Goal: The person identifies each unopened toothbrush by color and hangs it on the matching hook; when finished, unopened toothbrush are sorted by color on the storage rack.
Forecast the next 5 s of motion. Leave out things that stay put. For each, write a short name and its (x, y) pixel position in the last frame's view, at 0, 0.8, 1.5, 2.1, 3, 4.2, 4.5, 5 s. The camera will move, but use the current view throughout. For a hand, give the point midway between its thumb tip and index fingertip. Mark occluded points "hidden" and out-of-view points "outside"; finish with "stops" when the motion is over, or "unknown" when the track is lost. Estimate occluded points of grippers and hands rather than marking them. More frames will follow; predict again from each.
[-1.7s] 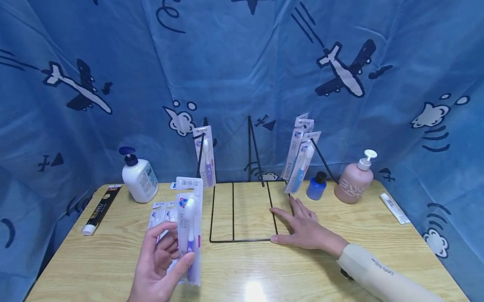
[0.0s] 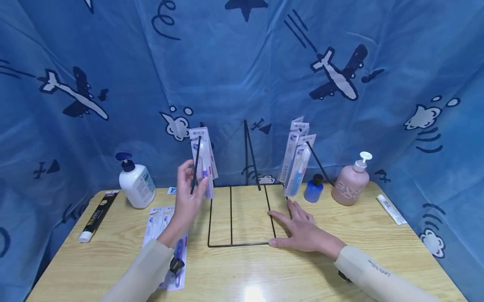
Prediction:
packaged purple toothbrush: (150, 237) (150, 237) (150, 237) (148, 248) (139, 250) (167, 221) (180, 233) (194, 226)
left hand: (203, 169) (176, 183) (145, 220) (148, 236) (148, 240) (173, 229) (184, 243) (195, 235)

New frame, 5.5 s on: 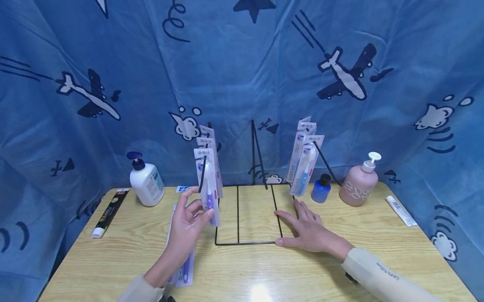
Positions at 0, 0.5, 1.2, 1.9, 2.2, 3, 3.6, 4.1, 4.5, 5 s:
packaged purple toothbrush: (208, 187) (210, 167) stops
packaged purple toothbrush: (171, 246) (171, 246) (171, 246) (171, 246) (172, 244) (157, 245) (164, 224) (183, 230) (202, 224) (206, 204)
left hand: (209, 197) (212, 179) (197, 192) (174, 216) (175, 228) (164, 242) (173, 228) (193, 237) (208, 234) (211, 213)

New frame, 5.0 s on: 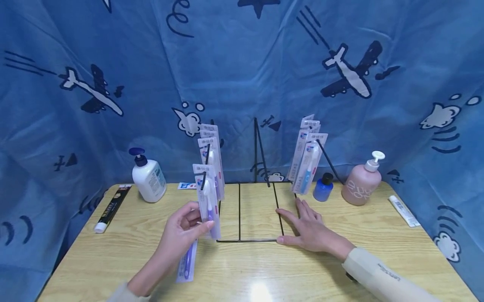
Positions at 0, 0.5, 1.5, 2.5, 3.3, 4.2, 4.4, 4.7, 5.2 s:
packaged purple toothbrush: (208, 201) (212, 175) (212, 170) stops
packaged purple toothbrush: (189, 249) (189, 249) (189, 249) (188, 242) (165, 251) (197, 250) (196, 240) (200, 230) (204, 218)
left hand: (213, 210) (216, 186) (207, 187) (191, 233) (173, 247) (193, 252) (196, 246) (201, 236) (205, 226)

